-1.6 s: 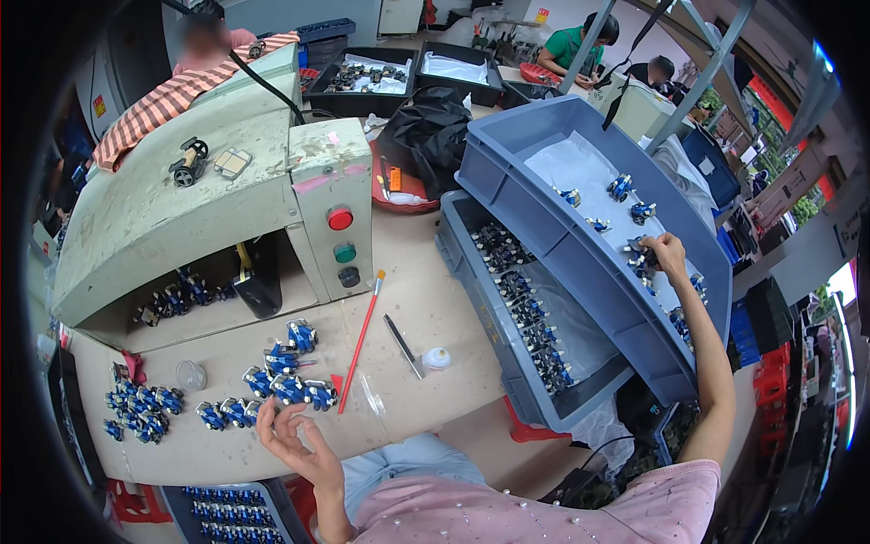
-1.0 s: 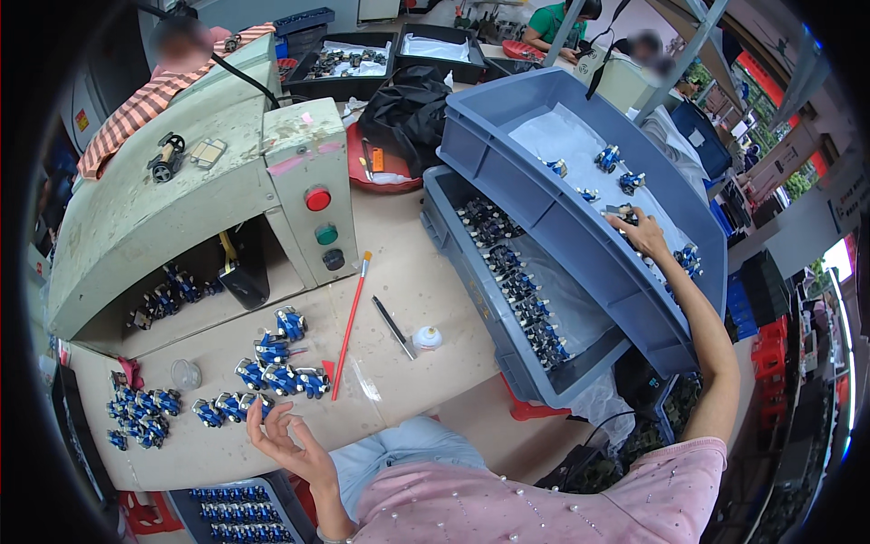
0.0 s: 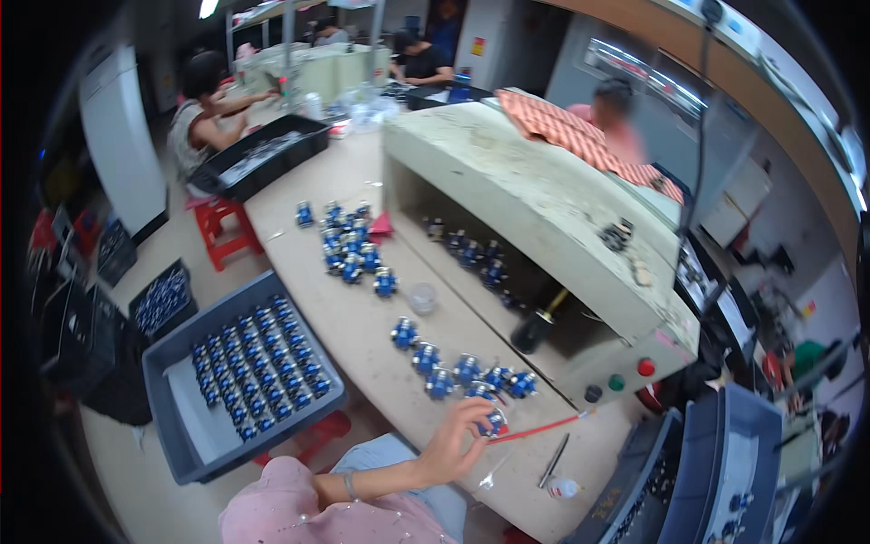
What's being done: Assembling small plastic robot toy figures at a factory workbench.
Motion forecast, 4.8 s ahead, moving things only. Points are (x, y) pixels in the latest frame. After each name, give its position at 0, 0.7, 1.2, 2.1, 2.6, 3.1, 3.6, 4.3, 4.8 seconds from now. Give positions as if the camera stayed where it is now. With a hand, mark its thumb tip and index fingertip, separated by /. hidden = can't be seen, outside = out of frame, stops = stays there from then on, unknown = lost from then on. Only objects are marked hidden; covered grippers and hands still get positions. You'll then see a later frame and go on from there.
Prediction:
blue-suited wheelchair toy figure: hidden hidden hidden outside (540, 452) (540, 446) (520, 456) (451, 423) (442, 416)
blue-suited wheelchair toy figure: hidden hidden hidden (776, 498) (556, 434) (567, 436) stops
blue-suited wheelchair toy figure: hidden hidden hidden (735, 501) (545, 416) (549, 397) stops
red-handled paintbrush: (538, 428) (538, 428) (538, 428) (538, 428) (538, 428) (538, 428) (538, 428) (539, 427) (615, 473)
left hand: (487, 435)/(494, 408) (463, 423)/(467, 392) (436, 404)/(437, 375) (454, 434)/(464, 405) (435, 437)/(446, 412) (453, 437)/(467, 412) (476, 465)/(490, 427) (451, 444)/(463, 402) (426, 414)/(459, 397)
right hand: outside (749, 454)/(752, 457) (747, 455)/(750, 452) (760, 503)/(775, 464) (539, 444)/(566, 409) (529, 461)/(562, 434) (508, 471)/(527, 450) (530, 442)/(533, 427) (624, 471)/(633, 459)

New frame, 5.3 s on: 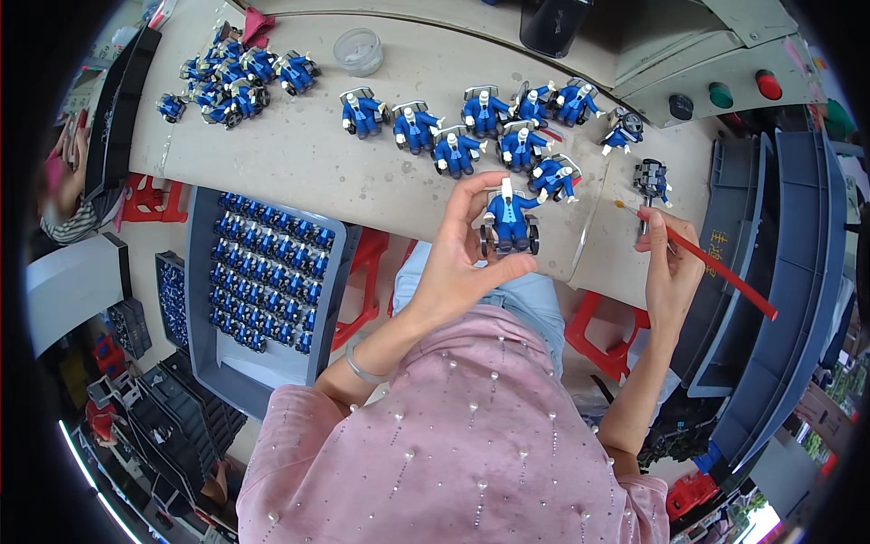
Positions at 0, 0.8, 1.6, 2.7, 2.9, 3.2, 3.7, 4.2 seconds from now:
blue-suited wheelchair toy figure: (508, 222) (532, 232) (547, 253) (544, 247) (547, 250) (551, 247) (563, 261) (558, 253)
red-handled paintbrush: (701, 256) (690, 276) (628, 276) (654, 280) (702, 256) (721, 308) (732, 317) (716, 282)
left hand: (535, 266)/(504, 178) (558, 271)/(529, 190) (564, 297)/(547, 209) (552, 290)/(550, 212) (524, 284)/(555, 207) (530, 273)/(556, 198) (548, 288)/(568, 215) (558, 292)/(559, 216)
right hand: (656, 217)/(649, 211) (672, 250)/(653, 231) (599, 243)/(620, 260) (624, 248)/(632, 243) (715, 269)/(684, 210) (725, 319)/(681, 265) (697, 308)/(659, 283) (698, 267)/(663, 260)

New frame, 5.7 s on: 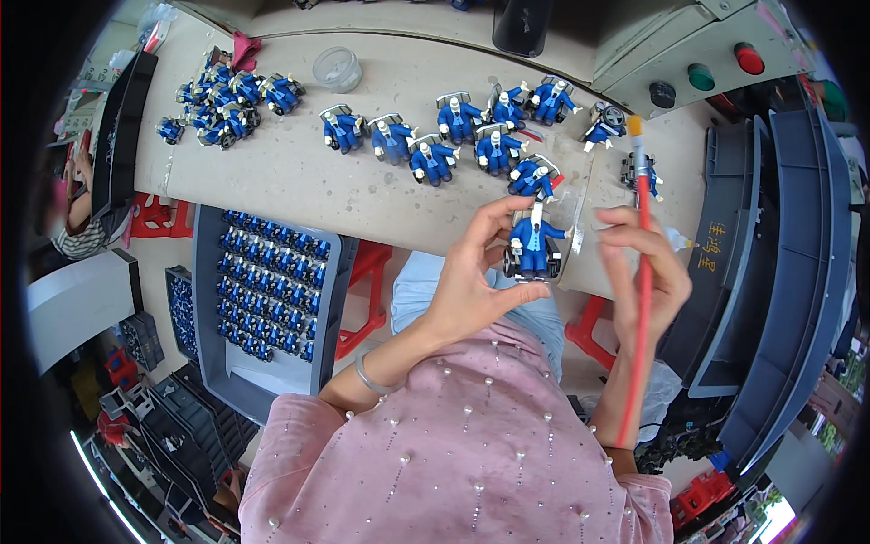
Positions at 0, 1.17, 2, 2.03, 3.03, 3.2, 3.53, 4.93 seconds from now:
red-handled paintbrush: (643, 279) (622, 266) (626, 263) (626, 263) (626, 261) (630, 261) stops
left hand: (550, 295)/(530, 201) (553, 298)/(532, 203) (535, 270)/(528, 204) (537, 273)/(525, 203) (536, 280)/(528, 211) (537, 281)/(530, 213) (544, 287)/(527, 204) (532, 273)/(518, 205)
right hand: (602, 245)/(609, 234) (575, 238)/(599, 242) (582, 238)/(608, 245) (582, 238)/(607, 245) (578, 230)/(604, 237) (583, 230)/(610, 238) stops

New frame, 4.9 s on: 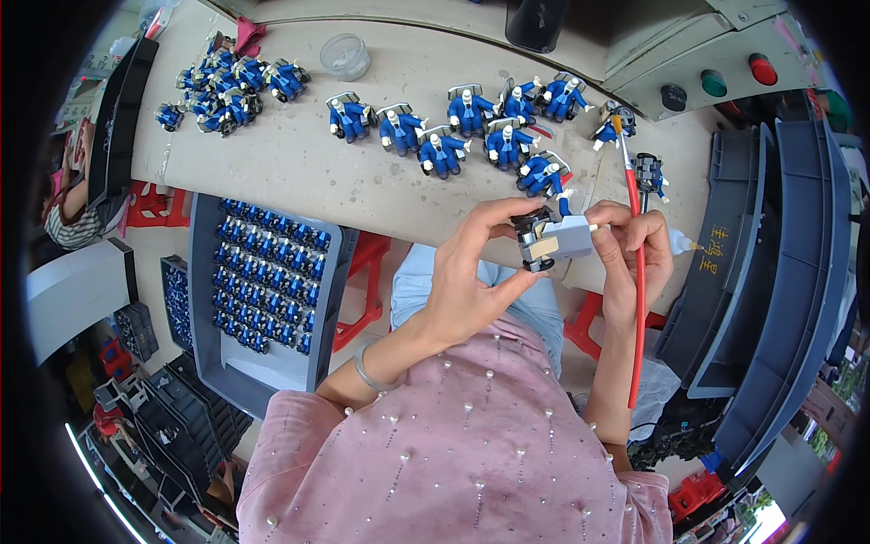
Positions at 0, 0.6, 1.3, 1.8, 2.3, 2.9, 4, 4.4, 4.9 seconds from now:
blue-suited wheelchair toy figure: (552, 237) (547, 240) (549, 261) (555, 264) (548, 250) (545, 240) (540, 233) (532, 231) (288, 303)
red-handled paintbrush: (640, 258) (634, 256) (634, 259) (639, 266) (640, 265) (637, 270) (639, 266) (632, 261) (688, 257)
left hand: (539, 271)/(530, 202) (510, 256)/(528, 216) (512, 237)/(554, 245) (529, 251)/(559, 245) (549, 279)/(550, 226) (546, 271)/(547, 221) (550, 263)/(536, 224) (540, 264)/(528, 220) (303, 310)/(275, 304)
right hand: (597, 229)/(626, 244) (589, 233)/(621, 248) (579, 236)/(612, 241) (580, 232)/(610, 236) (587, 232)/(615, 231) (580, 243)/(619, 244) (599, 229)/(618, 237) (595, 228)/(616, 235) (652, 214)/(669, 230)

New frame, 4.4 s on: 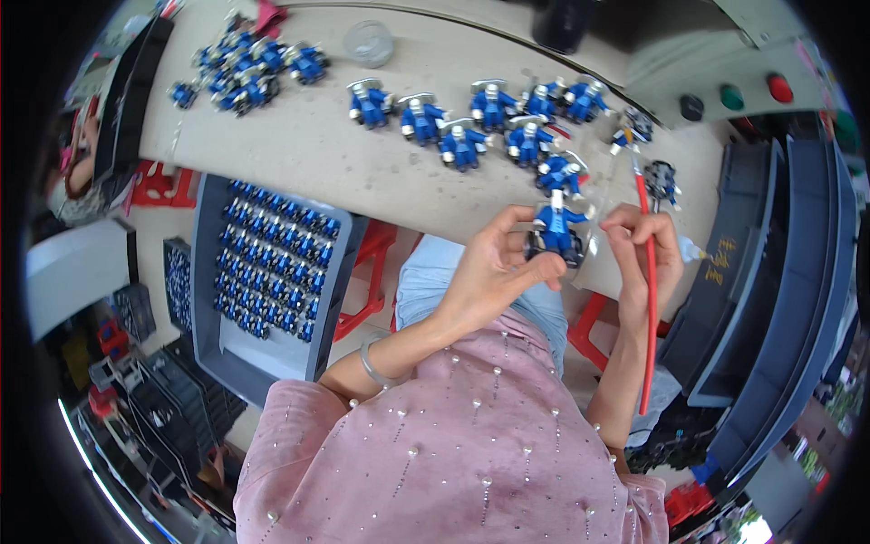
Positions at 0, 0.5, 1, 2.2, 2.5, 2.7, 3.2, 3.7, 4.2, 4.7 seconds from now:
blue-suited wheelchair toy figure: (555, 231) (301, 281) (289, 335) stops
blue-suited wheelchair toy figure: (661, 182) (661, 182) (661, 182) (661, 182) (661, 182) (661, 182) (669, 213) (602, 228) (581, 229) (578, 232)
red-handled paintbrush: (651, 268) (705, 269) (695, 257) (644, 248) (648, 246) (658, 227) (693, 278) (720, 299) (725, 345) (710, 302)
left hand: (566, 262)/(554, 219) (313, 292)/(284, 283) (294, 334)/(281, 337) (257, 247)/(219, 241) (491, 222)/(483, 176) (559, 258)/(575, 216) (584, 259)/(581, 192) (607, 276)/(594, 187) (589, 277)/(577, 196) (582, 278)/(573, 203)
right hand: (619, 233)/(638, 242) (674, 225)/(689, 242) (665, 215)/(680, 236) (610, 209)/(643, 209) (619, 210)/(651, 214) (649, 196)/(676, 203) (667, 229)/(696, 248) (715, 301)/(703, 265) (680, 315)/(667, 288) (687, 266)/(689, 253)

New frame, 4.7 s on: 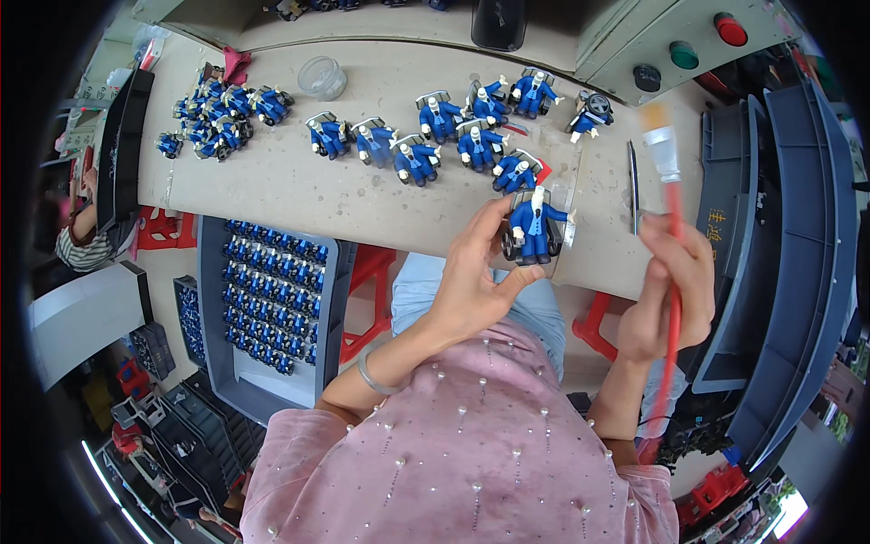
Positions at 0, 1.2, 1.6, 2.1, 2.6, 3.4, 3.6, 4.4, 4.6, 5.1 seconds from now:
blue-suited wheelchair toy figure: (534, 227) (539, 238) (538, 239) (543, 237) (544, 238) (544, 254) (546, 254) (540, 246) (543, 247) (463, 228)
red-handled paintbrush: (676, 279) (635, 262) (634, 261) (638, 265) (637, 263) (633, 256) (632, 256) (616, 267) (617, 267) (649, 265)
left hand: (544, 274)/(522, 199) (549, 276)/(541, 204) (548, 278)/(540, 205) (504, 227)/(554, 255) (499, 224)/(550, 247) (539, 280)/(549, 226) (536, 281)/(547, 225) (530, 287)/(529, 206) (539, 290)/(533, 205) (470, 284)/(434, 197)
right hand: (640, 243)/(642, 229) (577, 224)/(612, 226) (577, 221)/(608, 222) (577, 218)/(606, 217) (575, 213)/(602, 212) (576, 222)/(600, 220) (576, 225)/(600, 224) (534, 288)/(594, 251) (541, 285)/(598, 249) (596, 260)/(635, 228)

